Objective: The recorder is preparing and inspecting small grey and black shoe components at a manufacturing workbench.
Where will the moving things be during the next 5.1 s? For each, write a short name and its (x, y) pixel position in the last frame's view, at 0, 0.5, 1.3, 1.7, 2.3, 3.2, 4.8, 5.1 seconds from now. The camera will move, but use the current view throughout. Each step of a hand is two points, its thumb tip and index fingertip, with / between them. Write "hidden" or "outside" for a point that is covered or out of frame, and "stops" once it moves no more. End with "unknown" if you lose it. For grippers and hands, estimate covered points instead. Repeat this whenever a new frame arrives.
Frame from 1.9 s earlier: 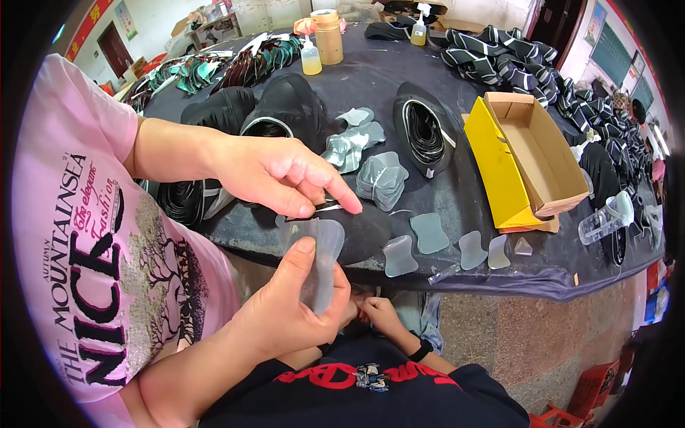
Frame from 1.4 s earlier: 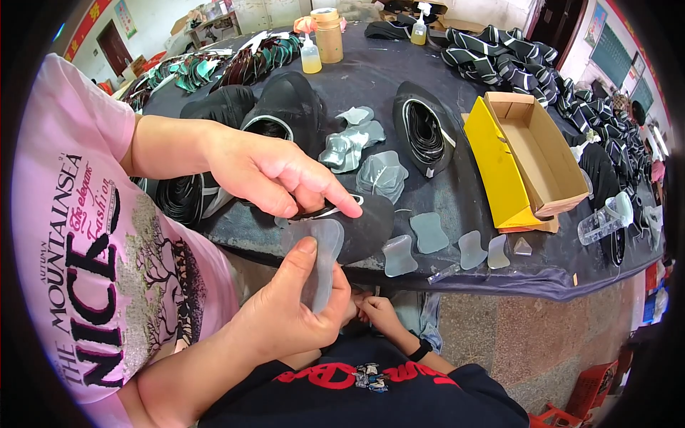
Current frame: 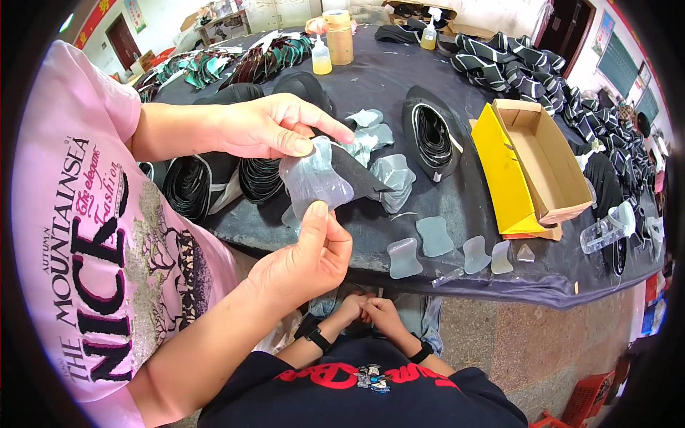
left hand: (310, 213)/(316, 210) (320, 221)/(331, 216) (323, 237)/(357, 242) (291, 215)/(311, 221) (282, 222)/(297, 232) (281, 244)/(281, 224) (302, 230)/(301, 225) (370, 282)/(375, 286)

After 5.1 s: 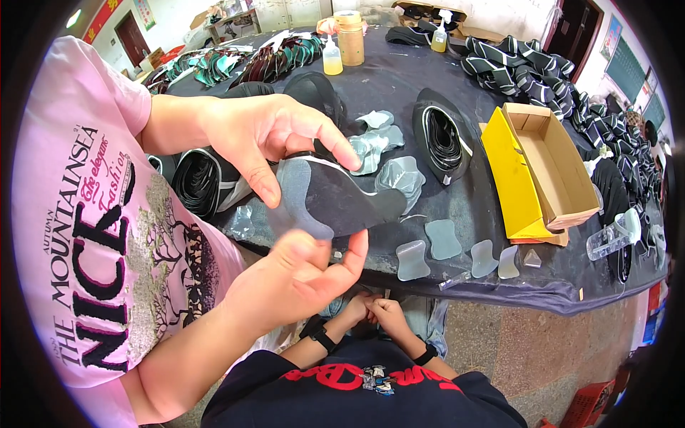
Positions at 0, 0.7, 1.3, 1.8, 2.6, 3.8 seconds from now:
left hand: (377, 283)/(382, 287) (308, 222)/(344, 236) (309, 215)/(336, 218) (306, 217)/(312, 224) (324, 233)/(325, 230) (309, 237)/(366, 256)

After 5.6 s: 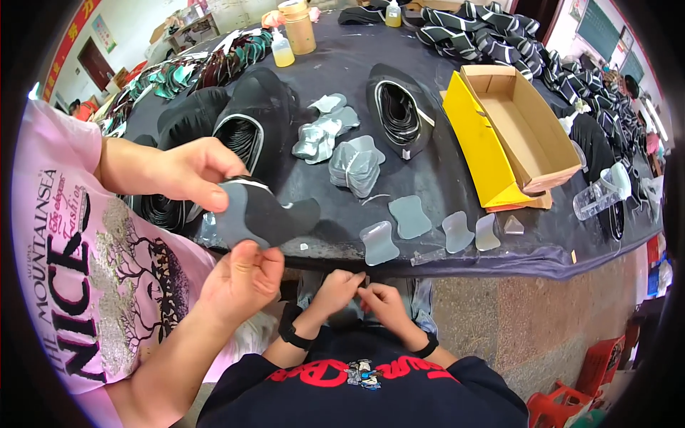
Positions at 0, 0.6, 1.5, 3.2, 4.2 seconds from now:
grey translucent heel patch: (379, 243) (382, 254) (450, 245) (399, 300) (386, 292)
black shoe upper with white trim: hidden hidden (457, 113) (387, 279) (380, 276)
left hand: (363, 275)/(356, 294) (421, 170)/(413, 167) (460, 171)/(447, 144) (354, 290)/(388, 284) (361, 296)/(373, 283)
right hand: (359, 292)/(362, 305) (388, 267)/(388, 245) (449, 258)/(461, 259) (388, 299)/(399, 289) (408, 285)/(414, 293)

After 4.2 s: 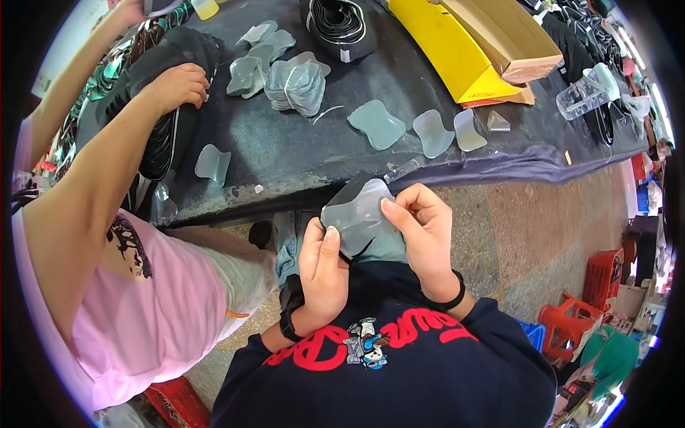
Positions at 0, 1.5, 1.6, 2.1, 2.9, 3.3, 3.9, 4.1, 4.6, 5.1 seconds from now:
grey translucent heel patch: (359, 217) (352, 276) (360, 310) (350, 198) (347, 200) (341, 219) (338, 246) (346, 249) stops
black shoe upper with white trim: (349, 199) (356, 239) (346, 255) (291, 196) (293, 202) (297, 198) (330, 215) (337, 215) (335, 218) (331, 221)
clear backing film: hidden hidden hidden hidden hidden (374, 208) (400, 200) hidden hidden hidden
left hand: (331, 229)/(343, 210) (326, 248)/(350, 257) (332, 293)/(340, 295) (318, 213)/(336, 232) (308, 225)/(348, 227) (326, 225)/(331, 213) (294, 228)/(319, 212) (305, 230)/(330, 217) (312, 238)/(331, 221) (309, 243)/(325, 223)
right hand: (386, 204)/(396, 213) (376, 267)/(364, 212) (384, 288)/(360, 230) (351, 228)/(351, 216) (351, 223)/(355, 214) (394, 205)/(397, 200) (429, 206)/(425, 192) (373, 225)/(365, 219) (363, 216)/(364, 219) (356, 223)/(362, 226)

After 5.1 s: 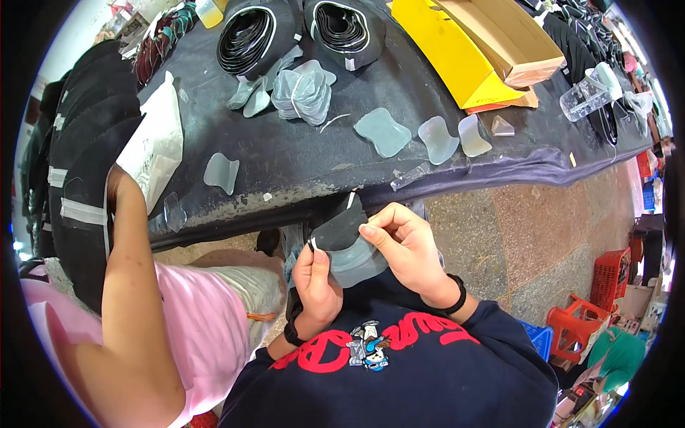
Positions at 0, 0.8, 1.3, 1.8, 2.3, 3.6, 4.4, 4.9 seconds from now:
grey translucent heel patch: (356, 260) (340, 244) (343, 242) (341, 245) (353, 250) (354, 233) (363, 315) (452, 384)
black shoe upper with white trim: (339, 228) (325, 221) (326, 223) (326, 226) (342, 224) (364, 252) (364, 262) (445, 266)
left hand: (318, 250)/(333, 230) (296, 241)/(322, 214) (312, 243)/(329, 221) (306, 239)/(330, 220) (333, 242)/(344, 221) (372, 265)/(366, 230) (342, 333)/(356, 317) (179, 102)/(167, 69)
right hand: (364, 230)/(370, 233) (376, 235)/(379, 235) (373, 236)/(379, 239) (366, 237)/(376, 236) (367, 220)/(370, 235) (377, 208)/(360, 210) (391, 312)/(358, 297) (486, 377)/(470, 363)

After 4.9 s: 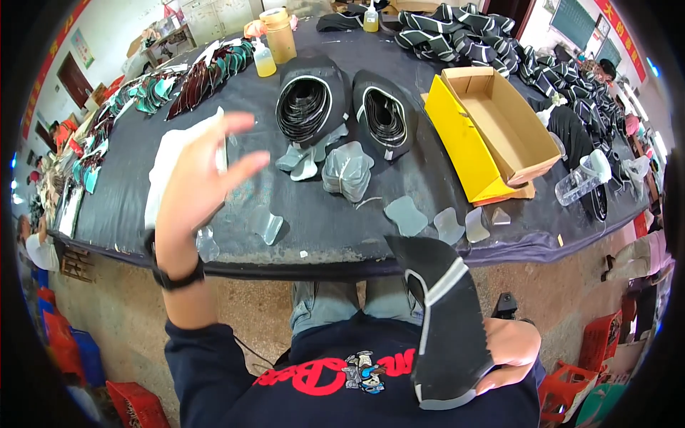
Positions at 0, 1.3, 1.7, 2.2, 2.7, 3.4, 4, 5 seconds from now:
grey translucent heel patch: (449, 398) (469, 374) (461, 370) (402, 374) hidden hidden hidden hidden
black shoe upper with white trim: (447, 319) (468, 305) (454, 301) (399, 346) (341, 294) stops
stack of black shoe uppers: (311, 101) (281, 49) (207, 45) (240, 74) (252, 103) (273, 142) (263, 156) (116, 152)
curved translucent plastic pieces: hidden (314, 81) (191, 68) (196, 123) (196, 167) (351, 184) (386, 178) (378, 180)
left hand: (264, 164)/(252, 126) (278, 87)/(259, 57) (144, 112)/(165, 81) (158, 153)/(176, 125) (164, 195)/(180, 159) (200, 202)/(225, 167) (200, 223)/(224, 189) (114, 169)/(113, 157)
right hand: (474, 393)/(462, 382) (490, 362)/(488, 351) (479, 356)/(474, 343) (382, 356)/(386, 348) (314, 290)/(327, 282) (373, 170)/(374, 162) (391, 165)/(401, 152) (358, 287)/(356, 274)

